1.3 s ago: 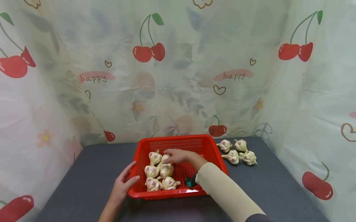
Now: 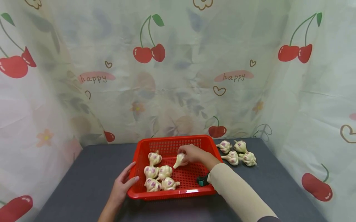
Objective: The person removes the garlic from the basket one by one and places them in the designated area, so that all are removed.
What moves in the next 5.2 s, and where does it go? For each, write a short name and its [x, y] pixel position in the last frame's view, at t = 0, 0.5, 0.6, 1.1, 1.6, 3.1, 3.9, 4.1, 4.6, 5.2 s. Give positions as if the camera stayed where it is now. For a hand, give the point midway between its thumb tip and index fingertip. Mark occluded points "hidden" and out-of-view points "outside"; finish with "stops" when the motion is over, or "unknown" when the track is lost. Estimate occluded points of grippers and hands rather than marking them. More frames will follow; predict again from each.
white garlic bulb: [181, 159] [187, 152] [189, 151] [205, 141] [229, 138] [264, 153] [257, 149] [256, 151] stops
right hand: [180, 156] [186, 151] [188, 149] [205, 137] [227, 136] [263, 150] [257, 146] [258, 144] [255, 136] [236, 129]

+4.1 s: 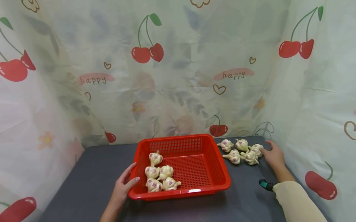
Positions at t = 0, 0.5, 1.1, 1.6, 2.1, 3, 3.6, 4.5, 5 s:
white garlic bulb: [166, 173] [166, 173] [166, 173] [166, 173] [166, 173] [166, 173] [165, 172] [179, 165] [186, 156]
right hand: [260, 143] [257, 135] [237, 127] [218, 129] [199, 132] [173, 155] [163, 168] [177, 165] [184, 155]

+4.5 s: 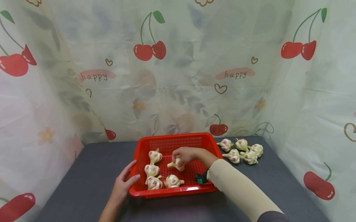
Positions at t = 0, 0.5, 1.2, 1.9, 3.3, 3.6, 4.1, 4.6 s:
white garlic bulb: [179, 163] [186, 155] [200, 143] [227, 138] [273, 156] [272, 159] stops
right hand: [177, 163] [184, 154] [198, 141] [224, 135] [267, 151] [267, 155] stops

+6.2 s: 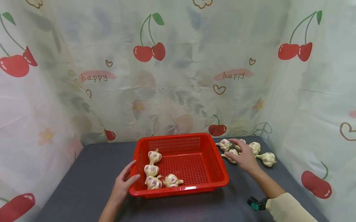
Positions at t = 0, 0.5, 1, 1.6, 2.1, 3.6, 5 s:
white garlic bulb: [172, 181] [172, 181] [172, 181] [172, 181] [172, 181] [181, 177] [206, 147]
right hand: [225, 145] [208, 145] [192, 147] [174, 162] [168, 172] [178, 173] [203, 145]

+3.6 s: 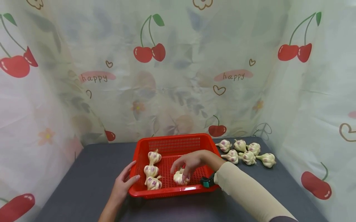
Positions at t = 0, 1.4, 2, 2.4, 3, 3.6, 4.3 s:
white garlic bulb: [181, 178] [205, 148] [227, 144] [237, 154] [238, 167] stops
right hand: [177, 174] [203, 145] [225, 140] [236, 149] [235, 162] [235, 163] [236, 154]

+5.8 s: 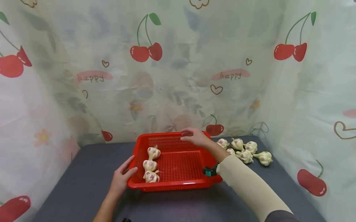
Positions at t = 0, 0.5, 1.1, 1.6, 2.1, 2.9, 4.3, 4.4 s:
white garlic bulb: [154, 153] [154, 153] [154, 153] [153, 152] [152, 152] [161, 154] [181, 149] [182, 148]
right hand: [181, 135] [167, 139] [155, 148] [152, 152] [151, 153] [162, 148] [178, 149] [180, 147]

